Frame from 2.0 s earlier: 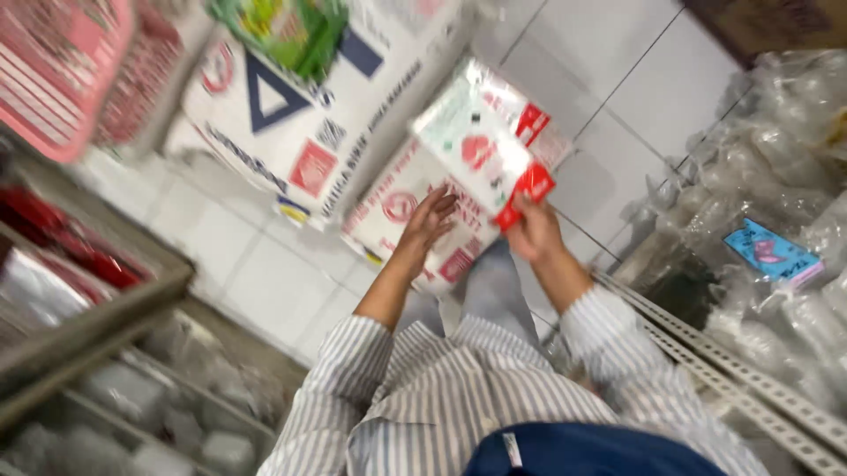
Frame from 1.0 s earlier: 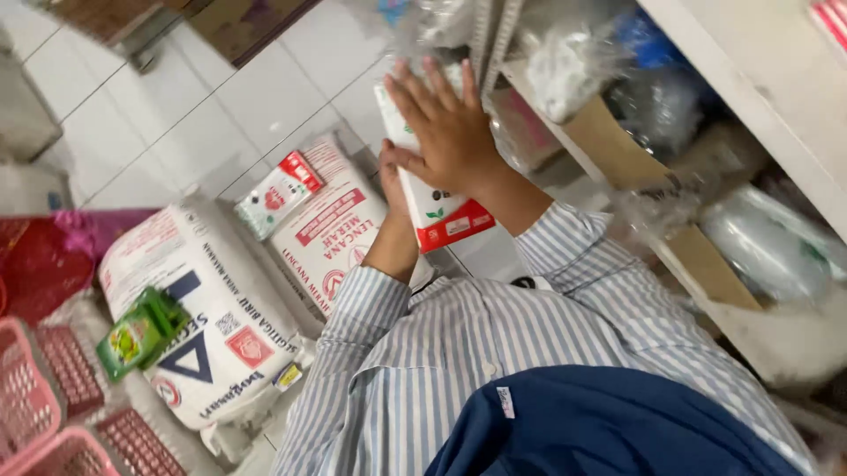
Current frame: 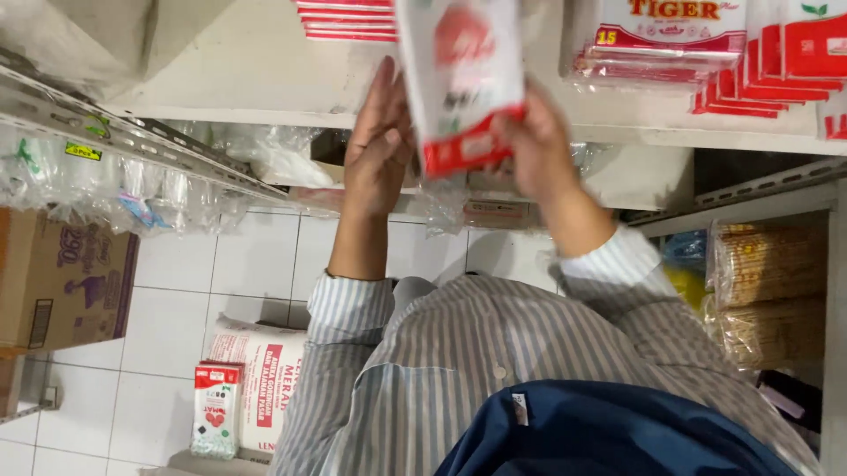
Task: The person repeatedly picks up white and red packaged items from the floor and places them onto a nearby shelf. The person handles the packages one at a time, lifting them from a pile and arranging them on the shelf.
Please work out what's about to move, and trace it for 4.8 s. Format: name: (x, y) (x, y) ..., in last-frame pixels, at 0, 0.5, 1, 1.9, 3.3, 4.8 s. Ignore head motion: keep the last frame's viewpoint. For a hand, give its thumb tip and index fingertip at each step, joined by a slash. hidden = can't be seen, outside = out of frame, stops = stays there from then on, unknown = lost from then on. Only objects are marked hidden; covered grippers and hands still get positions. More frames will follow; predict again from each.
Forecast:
white and red Tomat plastic bag pack: (461, 69) outside outside outside stops
white and red Tomat plastic bag pack: (216, 410) (216, 410) (216, 410) (216, 410) (216, 410) (181, 435)
left hand: (398, 135)/(388, 69) (286, 99)/(307, 55) (256, 84)/(291, 68) (234, 269)/(235, 251) outside (235, 431)/(246, 414)
right hand: (497, 118)/(492, 82) outside outside (293, 198)/(263, 186) (135, 408)/(123, 414) (174, 403)/(178, 405)

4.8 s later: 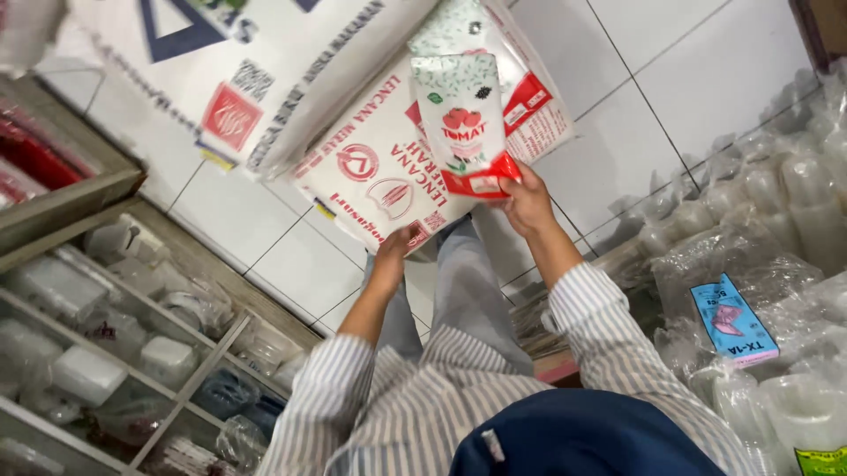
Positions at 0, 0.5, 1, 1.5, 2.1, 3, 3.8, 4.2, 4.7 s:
white and red Tomat plastic bag pack: (463, 126) (362, 259) outside outside outside outside outside outside outside
left hand: (404, 232)/(416, 226) (252, 232)/(347, 208) (259, 425)/(351, 469) outside outside outside outside outside outside
right hand: (501, 178)/(499, 155) (397, 372)/(453, 359) outside outside outside outside outside outside outside

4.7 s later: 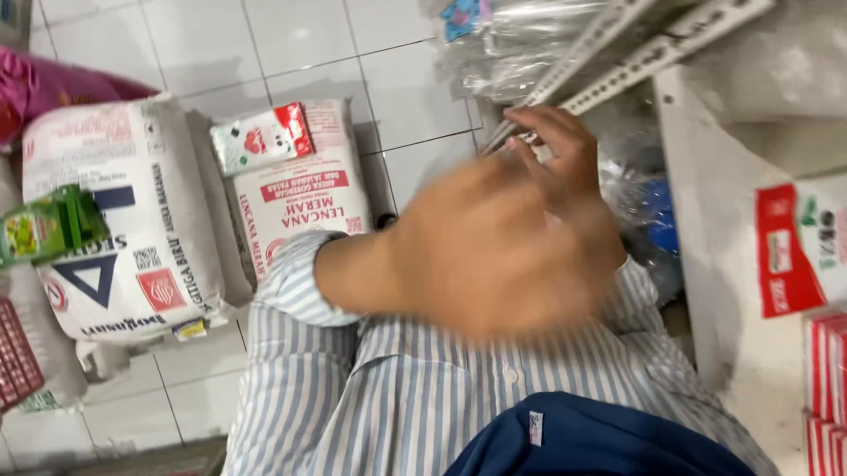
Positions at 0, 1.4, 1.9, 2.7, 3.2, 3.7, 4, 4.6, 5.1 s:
white and red Tomat plastic bag pack: (261, 139) (261, 139) (268, 140) (238, 153) (154, 230) (78, 223) (131, 262) (189, 181) (320, 35)
left hand: (548, 275)/(565, 254) (226, 159)/(196, 145) (270, 175)/(257, 178) (255, 195)/(259, 202) (78, 234)/(61, 183) outside (3, 278)/(9, 214) (86, 174)/(129, 114) (283, 104)/(262, 33)
right hand: (521, 136)/(512, 112) (278, 117)/(274, 111) (286, 126)/(276, 104) (242, 127)/(239, 130) (153, 134)/(137, 152) (138, 237)/(45, 247) (120, 316)/(9, 317) (167, 227)/(107, 161) (331, 125)/(311, 81)

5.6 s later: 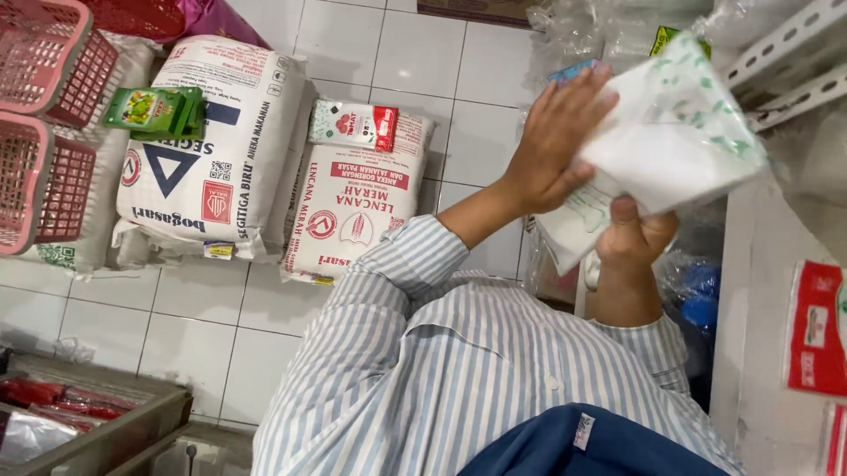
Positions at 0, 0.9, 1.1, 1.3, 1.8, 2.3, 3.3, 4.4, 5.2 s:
white and red Tomat plastic bag pack: (648, 145) (734, 257) (743, 257) (734, 267) (710, 318) (816, 348) outside (835, 334) (835, 334)
left hand: (592, 166)/(603, 97) (728, 337)/(781, 273) (734, 282)/(765, 279) (741, 248)/(759, 278) (780, 249)/(784, 283) outside outside (707, 171)/(748, 157) (428, 192)/(431, 176)
right hand: (624, 199)/(640, 155) (719, 311)/(748, 269) (703, 298)/(766, 250) (700, 264)/(771, 232) (662, 343)/(698, 346) (758, 393)/(813, 403) (749, 329)/(792, 320) (747, 253)/(779, 238) (561, 196)/(561, 166)

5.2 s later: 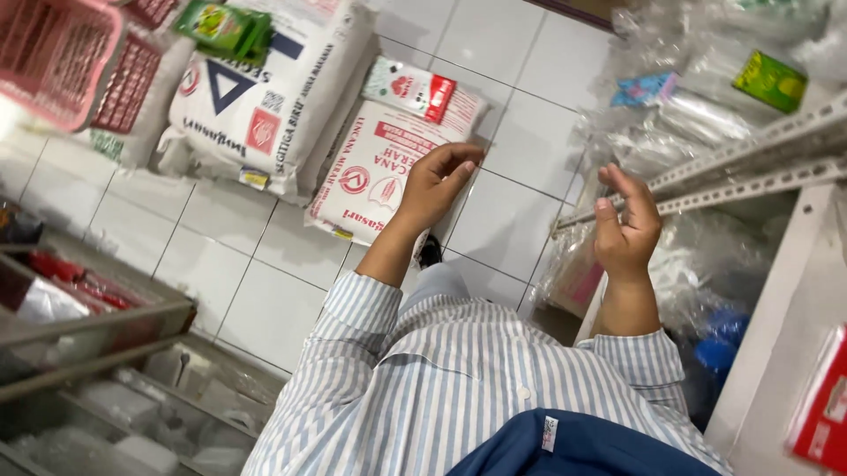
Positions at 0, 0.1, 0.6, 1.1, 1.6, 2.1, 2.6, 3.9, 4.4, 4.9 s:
white and red Tomat plastic bag pack: (409, 90) (409, 90) (409, 90) (409, 90) (409, 90) (416, 103) (417, 105) (418, 123) (257, 129) (267, 144)
left hand: (471, 165)/(478, 150) (453, 166)/(458, 162) (360, 130)/(374, 155) (312, 112)/(329, 128) (358, 47)/(363, 45) (379, 109)/(380, 105) (393, 107)/(395, 103) (354, 105)/(359, 106) (182, 72)/(215, 41) (171, 94)/(219, 62)
right hand: (603, 201)/(612, 169) (586, 189)/(594, 157) (522, 132)/(524, 101) (461, 74)/(454, 53) (441, 15)/(430, 9) (439, 90)/(444, 73) (445, 89)/(446, 77) (441, 102)/(432, 105) (333, 132)/(317, 121) (259, 224)/(223, 177)

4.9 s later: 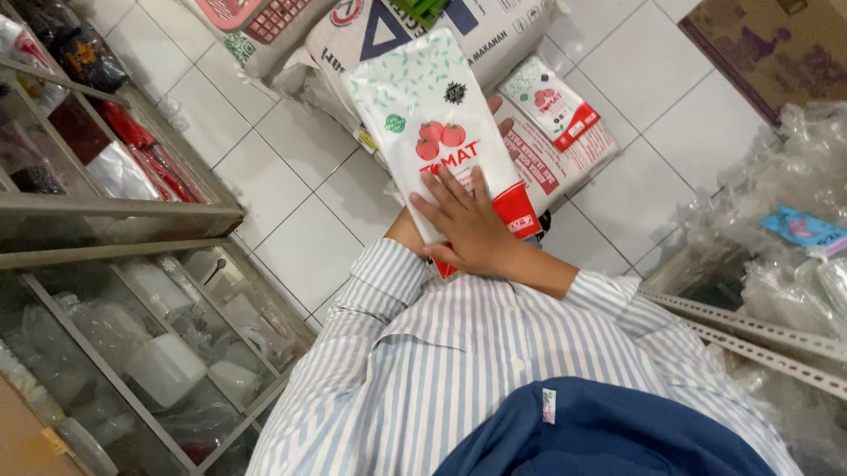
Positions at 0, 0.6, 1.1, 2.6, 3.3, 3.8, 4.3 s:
white and red Tomat plastic bag pack: (441, 145) (519, 185) (621, 270) outside outside outside outside
left hand: (430, 110)/(485, 92) (513, 137)/(569, 130) (659, 248)/(698, 256) outside outside outside outside
right hand: (430, 245)/(422, 192) (515, 164)/(560, 110) (603, 327)/(659, 293) outside outside outside outside

